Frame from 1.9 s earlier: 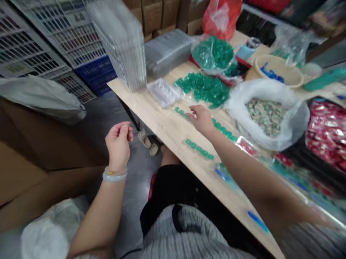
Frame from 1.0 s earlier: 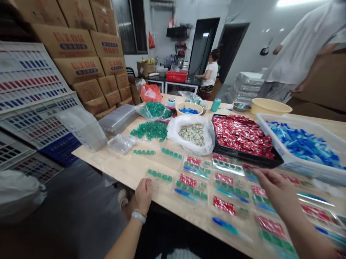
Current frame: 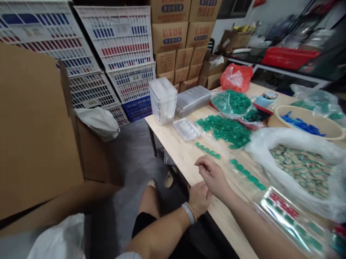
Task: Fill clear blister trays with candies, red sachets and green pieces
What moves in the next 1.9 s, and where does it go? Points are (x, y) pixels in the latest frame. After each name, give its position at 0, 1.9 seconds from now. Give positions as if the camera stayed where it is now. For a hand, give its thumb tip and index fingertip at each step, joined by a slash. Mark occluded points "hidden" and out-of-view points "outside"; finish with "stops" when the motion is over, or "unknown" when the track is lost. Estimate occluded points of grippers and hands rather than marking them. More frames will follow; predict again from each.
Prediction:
left hand: (214, 197)/(216, 198) (75, 34)/(92, 45)
right hand: (202, 167)/(197, 168) (86, 2)/outside

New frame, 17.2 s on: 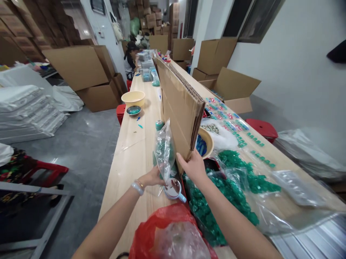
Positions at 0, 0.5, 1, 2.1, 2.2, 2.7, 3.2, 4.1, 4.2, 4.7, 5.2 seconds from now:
large flattened cardboard box: (178, 108) (179, 106) (173, 102) (152, 111) (153, 111) (167, 111) stops
beige bowl of blue candies: (202, 143) (202, 143) (202, 143) (188, 143) stops
clear plastic bag with some green pieces: (164, 153) hidden hidden hidden hidden (160, 165) (160, 165) (160, 165) (160, 165) (160, 165) hidden
right hand: (179, 154)/(181, 146) (184, 157)/(190, 143) (182, 162)/(185, 144) (201, 143)/(203, 147) (202, 142)/(204, 147) (214, 155)/(212, 159) (251, 253)/(236, 231) unknown

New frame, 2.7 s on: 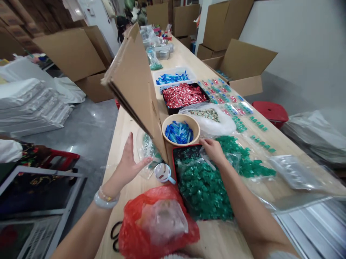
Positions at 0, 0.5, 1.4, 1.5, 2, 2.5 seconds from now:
empty clear blister tray: hidden (205, 200) outside outside hidden hidden
left hand: (150, 158)/(131, 133) (113, 229)/(105, 202) outside outside outside/(235, 241) unknown
right hand: (200, 140)/(199, 144) (212, 229)/(206, 209) outside outside outside unknown

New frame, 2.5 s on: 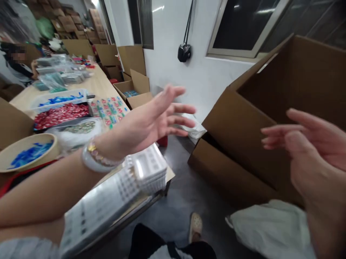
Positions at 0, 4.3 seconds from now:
left hand: (171, 94)/(188, 103) (130, 123)/(126, 125)

